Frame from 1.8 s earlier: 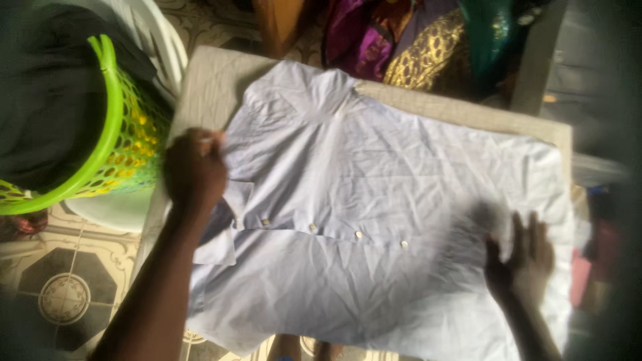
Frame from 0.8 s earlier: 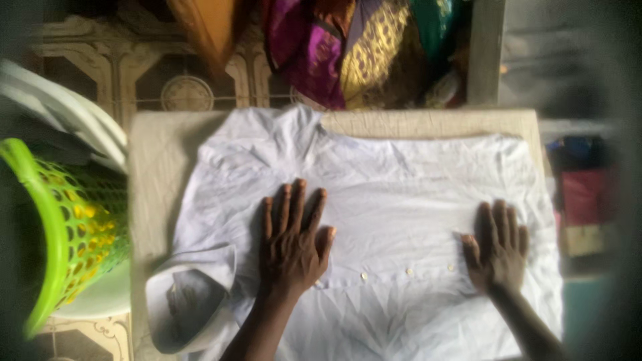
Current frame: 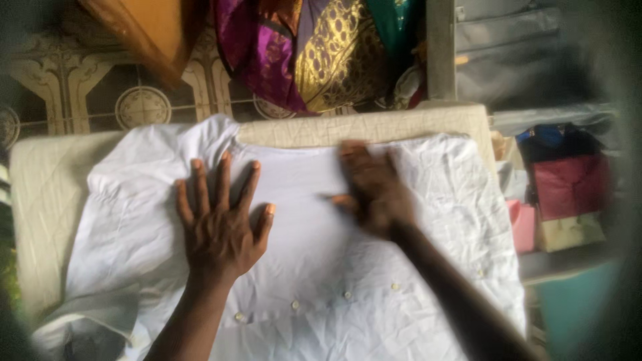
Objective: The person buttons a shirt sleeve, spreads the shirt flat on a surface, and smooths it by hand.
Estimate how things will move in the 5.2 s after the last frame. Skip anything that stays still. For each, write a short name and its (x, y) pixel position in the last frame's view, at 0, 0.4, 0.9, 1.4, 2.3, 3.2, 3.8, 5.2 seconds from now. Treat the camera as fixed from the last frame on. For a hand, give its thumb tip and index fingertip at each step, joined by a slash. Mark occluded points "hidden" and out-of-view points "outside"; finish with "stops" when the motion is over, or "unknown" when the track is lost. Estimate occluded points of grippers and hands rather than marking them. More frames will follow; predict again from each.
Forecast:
pale blue button-up shirt: (296, 273) (292, 270) (294, 260) (288, 268) (298, 273) (264, 277) (254, 273) (301, 280)
left hand: (271, 206)/(256, 162) (275, 206)/(251, 159) (270, 207)/(245, 160) (269, 211)/(244, 165) (282, 209)/(255, 165) (128, 164)/(74, 125) (91, 221)/(75, 230) (238, 232)/(202, 196)
right hand: (328, 197)/(347, 147) (369, 190)/(394, 151) (454, 211)/(481, 177) (358, 221)/(366, 179) (379, 150)/(413, 118) (249, 201)/(264, 162) (247, 197)/(262, 156) (306, 214)/(319, 182)

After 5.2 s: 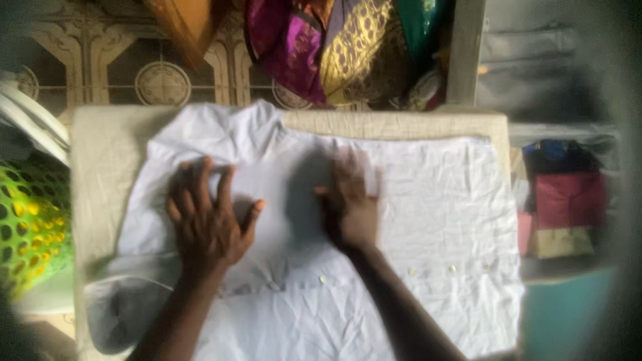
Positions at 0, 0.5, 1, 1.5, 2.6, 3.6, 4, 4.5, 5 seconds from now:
pale blue button-up shirt: (321, 253) (329, 241) (322, 238) (328, 242) (322, 244) (328, 243) stops
left hand: (262, 203)/(227, 166) (282, 211)/(254, 178) (316, 241)/(269, 208) (317, 245)/(269, 209) (312, 249)/(265, 215) stops
right hand: (326, 190)/(341, 159) (496, 223)/(523, 227) (505, 220)/(516, 240) (514, 220)/(528, 230) (487, 212)/(504, 209) (491, 156)/(502, 145) (499, 118)/(500, 114) (427, 183)/(438, 145) (401, 225)/(414, 182)

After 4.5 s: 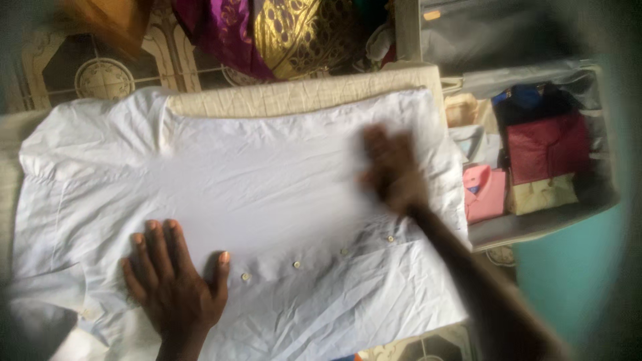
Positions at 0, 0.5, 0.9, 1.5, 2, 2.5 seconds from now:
pale blue button-up shirt: (244, 246) (242, 243) (240, 242) (236, 239) (244, 240) (211, 259)
left hand: (222, 256)/(171, 225) (220, 254)/(168, 224) (220, 253)/(167, 225) (217, 250)/(161, 219) (242, 285)/(193, 249) outside
right hand: (358, 169)/(364, 128) (331, 217)/(338, 170) (426, 162)/(445, 133) (418, 261)/(441, 226) (348, 299)/(366, 258) (385, 295)/(403, 250)

